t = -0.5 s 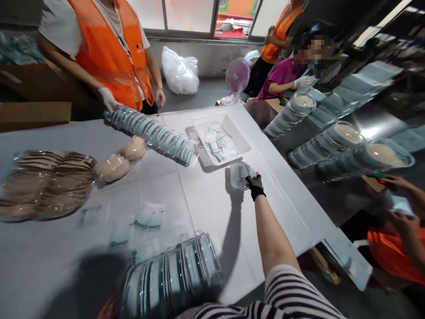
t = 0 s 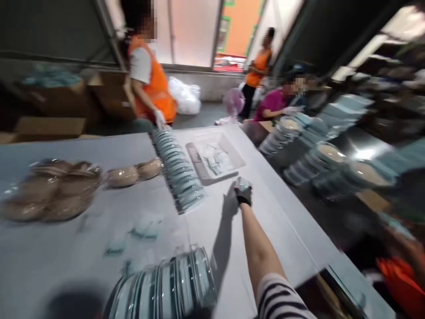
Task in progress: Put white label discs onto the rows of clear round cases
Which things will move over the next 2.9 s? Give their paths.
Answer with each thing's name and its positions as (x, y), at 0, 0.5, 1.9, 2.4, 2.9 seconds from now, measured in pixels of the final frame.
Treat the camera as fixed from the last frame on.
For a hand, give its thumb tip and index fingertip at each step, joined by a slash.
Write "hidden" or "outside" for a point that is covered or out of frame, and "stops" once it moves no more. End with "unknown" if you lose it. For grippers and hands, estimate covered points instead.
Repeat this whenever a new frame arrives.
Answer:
single clear case: (243, 185) (231, 184) stops
right hand: (237, 186)/(252, 185) (206, 181)/(215, 170) outside outside outside

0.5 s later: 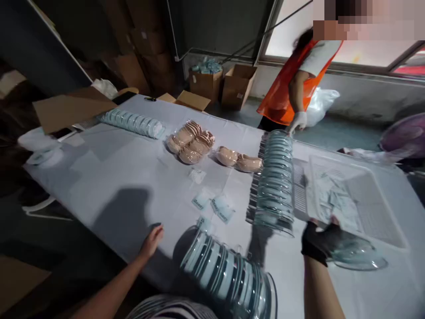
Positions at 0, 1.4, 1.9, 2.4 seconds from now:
clear plastic bag: (197, 148) hidden (122, 211) hidden
right hand: (312, 219)/(334, 215) (172, 148)/(179, 143) (171, 163)/(172, 166) (190, 197)/(189, 197)

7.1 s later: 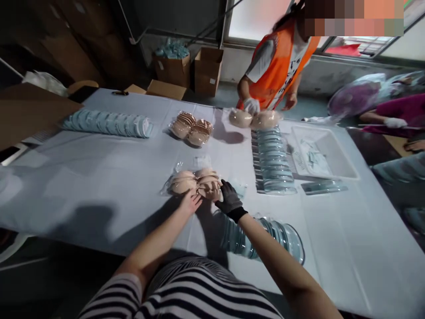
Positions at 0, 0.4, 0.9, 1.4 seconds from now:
bunch of beige pads: (196, 183) (199, 178) (202, 172) (207, 185)
clear plastic bag: (191, 182) (197, 176) (202, 173) (148, 126)
right hand: (217, 199)/(219, 182) (218, 189)/(222, 175) (232, 164)/(233, 166) (217, 179)/(216, 168)

